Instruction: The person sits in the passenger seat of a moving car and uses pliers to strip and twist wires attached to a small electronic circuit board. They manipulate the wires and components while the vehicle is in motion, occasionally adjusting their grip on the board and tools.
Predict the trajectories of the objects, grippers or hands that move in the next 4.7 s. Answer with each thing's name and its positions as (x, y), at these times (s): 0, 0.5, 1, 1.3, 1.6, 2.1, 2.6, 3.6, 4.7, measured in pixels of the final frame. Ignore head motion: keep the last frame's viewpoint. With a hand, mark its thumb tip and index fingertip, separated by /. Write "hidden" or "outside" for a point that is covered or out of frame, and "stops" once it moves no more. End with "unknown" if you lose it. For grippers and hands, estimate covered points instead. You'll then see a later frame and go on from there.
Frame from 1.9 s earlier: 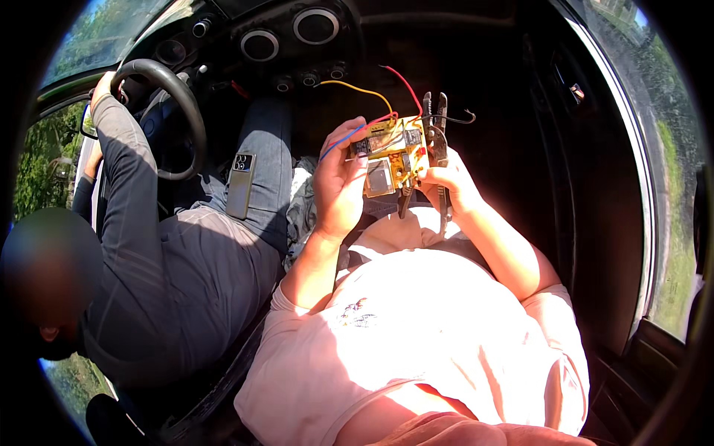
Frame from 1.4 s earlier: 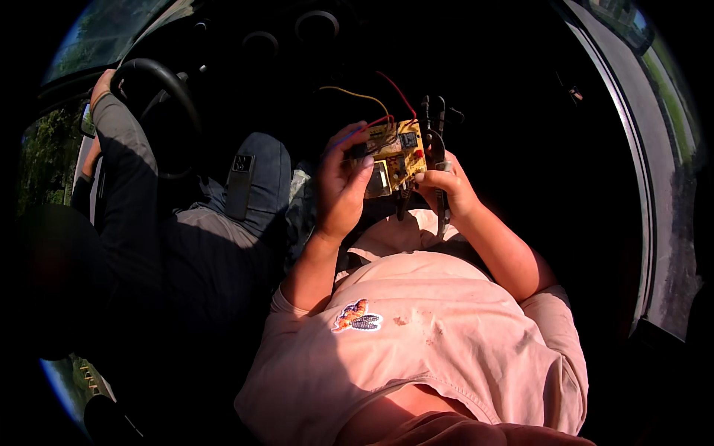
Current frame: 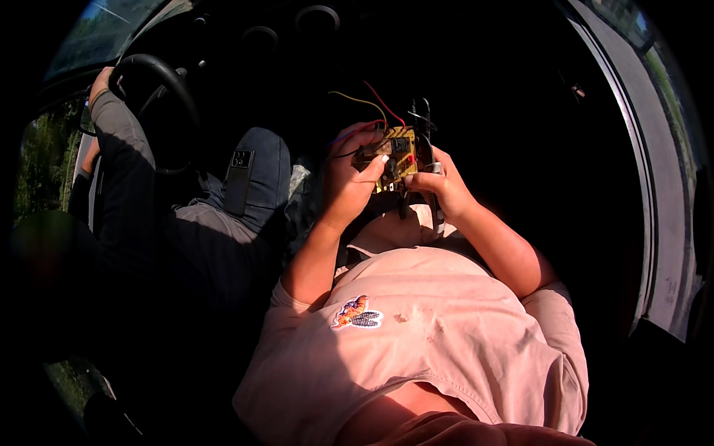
yellow and green circuit board with colored wires: (393, 159) (393, 161) (391, 163) (392, 163) (392, 156) (402, 153) (404, 154) (393, 76) (366, 85)
black wire-stripping pliers: (424, 147) (425, 147) (423, 149) (423, 149) (424, 143) (438, 137) (435, 133) (412, 70) (407, 94)
left hand: (380, 158)/(379, 138) (383, 155)/(381, 138) (382, 152)/(377, 131) (380, 152)/(379, 139) (381, 153)/(381, 141) (393, 172)/(388, 140) (393, 171)/(389, 141) (371, 83)/(372, 63) (355, 92)/(351, 66)
right hand: (411, 180)/(400, 153) (410, 179)/(400, 154) (408, 179)/(399, 154) (410, 177)/(401, 157) (411, 172)/(404, 155) (430, 150)/(416, 147) (430, 150)/(412, 147) (409, 74)/(392, 74) (399, 76)/(382, 84)

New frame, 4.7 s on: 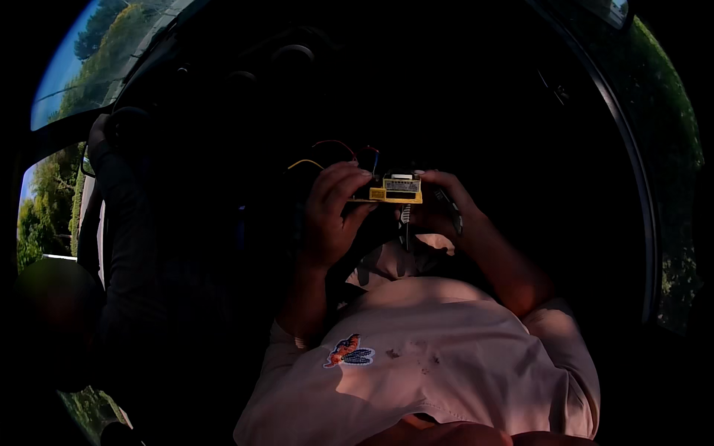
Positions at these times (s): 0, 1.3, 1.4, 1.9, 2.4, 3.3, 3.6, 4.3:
black wire-stripping pliers: (433, 194) (411, 171) (412, 169) (409, 169) (408, 169) (404, 178) (404, 171) (398, 178)
left hand: (375, 202)/(369, 177) (368, 209)/(362, 184) (371, 209)/(365, 186) (370, 207)/(363, 184) (367, 204)/(361, 181) (365, 217)/(360, 194) stops
right hand: (423, 174)/(403, 181) (408, 169)/(392, 174) (408, 169)/(394, 174) (407, 170)/(392, 175) (405, 171)/(389, 176) (403, 179)/(386, 186) (399, 173)/(385, 179) (395, 175)/(381, 182)

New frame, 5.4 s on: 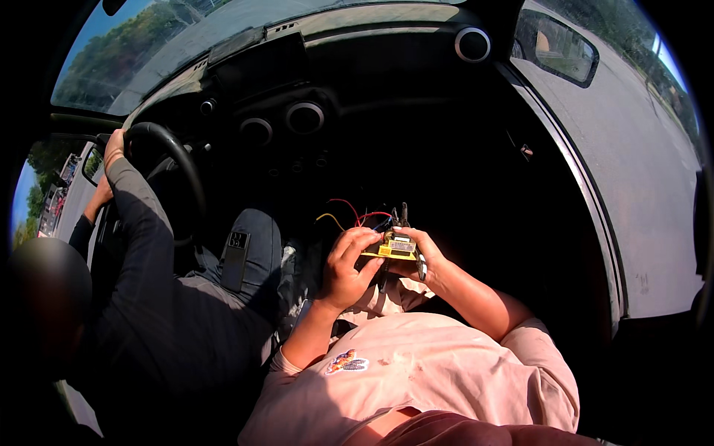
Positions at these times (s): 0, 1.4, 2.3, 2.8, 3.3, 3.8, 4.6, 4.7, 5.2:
black wire-stripping pliers: (403, 225) (411, 223) (419, 216) stops
left hand: (379, 258)/(377, 239) (374, 259)/(373, 240) (365, 247)/(364, 232) (369, 247)/(363, 228) (377, 251)/(367, 242) (370, 246)/(364, 230) (380, 253)/(367, 233) (381, 250)/(369, 232) (383, 245)/(372, 236)
right hand: (398, 226)/(386, 236) (404, 226)/(392, 227) (410, 218)/(400, 217) (410, 218)/(405, 210) (412, 219)/(406, 210) (409, 223)/(403, 214) (406, 232)/(399, 218) stops

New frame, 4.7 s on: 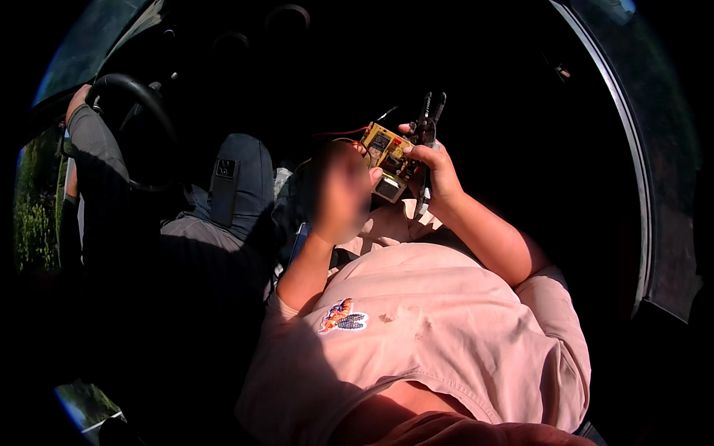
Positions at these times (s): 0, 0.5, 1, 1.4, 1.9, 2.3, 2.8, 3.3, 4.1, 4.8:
black wire-stripping pliers: (425, 133) (426, 131) (428, 142) (417, 145) (424, 143) (426, 141) (422, 142) (425, 143) stops
left hand: (377, 171)/(363, 149) (380, 165)/(366, 154) (383, 169)/(372, 158) (371, 170)/(363, 161) (379, 170)/(368, 159) (367, 164)/(357, 153) (361, 163)/(352, 154) (362, 162)/(355, 153) (365, 164)/(355, 152) (364, 168)/(348, 154)
right hand: (408, 150)/(400, 132) (408, 154)/(401, 131) (415, 161)/(407, 139) (404, 169)/(397, 141) (409, 171)/(401, 139) (411, 163)/(400, 135) (410, 167)/(395, 136) (411, 168)/(399, 136) (414, 169)/(401, 136) (404, 166)/(405, 137)

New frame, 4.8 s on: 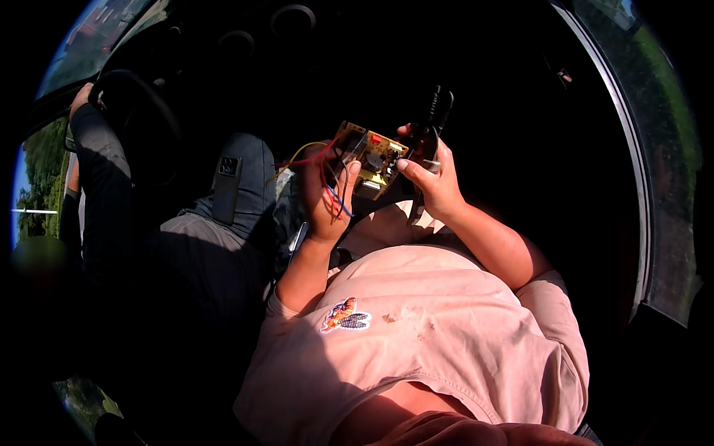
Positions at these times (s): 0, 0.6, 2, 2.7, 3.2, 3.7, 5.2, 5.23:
yellow and green circuit board with colored wires: (367, 159) (367, 158) (363, 182) (367, 179) (359, 187) stops
black wire-stripping pliers: (426, 137) (429, 138) (411, 159) (414, 167) (406, 169) stops
left hand: (355, 165)/(338, 150) (356, 164)/(338, 150) (353, 176)/(344, 162) (356, 177)/(347, 164) (353, 181)/(342, 169) stops
right hand: (399, 162)/(400, 132) (402, 161)/(401, 134) (388, 187)/(388, 157) (391, 194)/(393, 159) (384, 195)/(386, 164) stops

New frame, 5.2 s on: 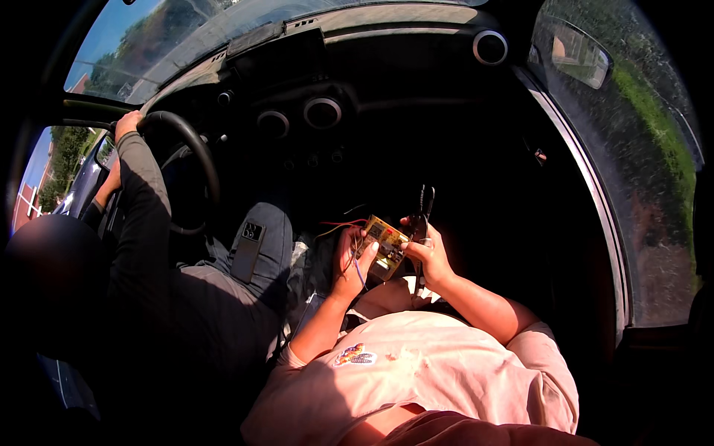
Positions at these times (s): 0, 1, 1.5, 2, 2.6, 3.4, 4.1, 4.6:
yellow and green circuit board with colored wires: (382, 248) (382, 242) (382, 243) (364, 246) (346, 246) (356, 166) (354, 166) (351, 189)
black wire-stripping pliers: (419, 226) (422, 223) (424, 225) (422, 228) (417, 234) (413, 161) (413, 162) (417, 185)
left hand: (374, 244)/(366, 234) (391, 253)/(368, 230) (390, 251)/(367, 229) (343, 234)/(367, 231) (342, 233)/(368, 226) (350, 153)/(375, 143) (349, 155)/(377, 152) (349, 177)/(373, 177)
right hand: (403, 246)/(402, 224) (404, 249)/(403, 223) (405, 251)/(403, 224) (406, 255)/(399, 223) (404, 262)/(396, 229) (399, 180)/(398, 156) (399, 183)/(398, 160) (400, 210)/(400, 184)

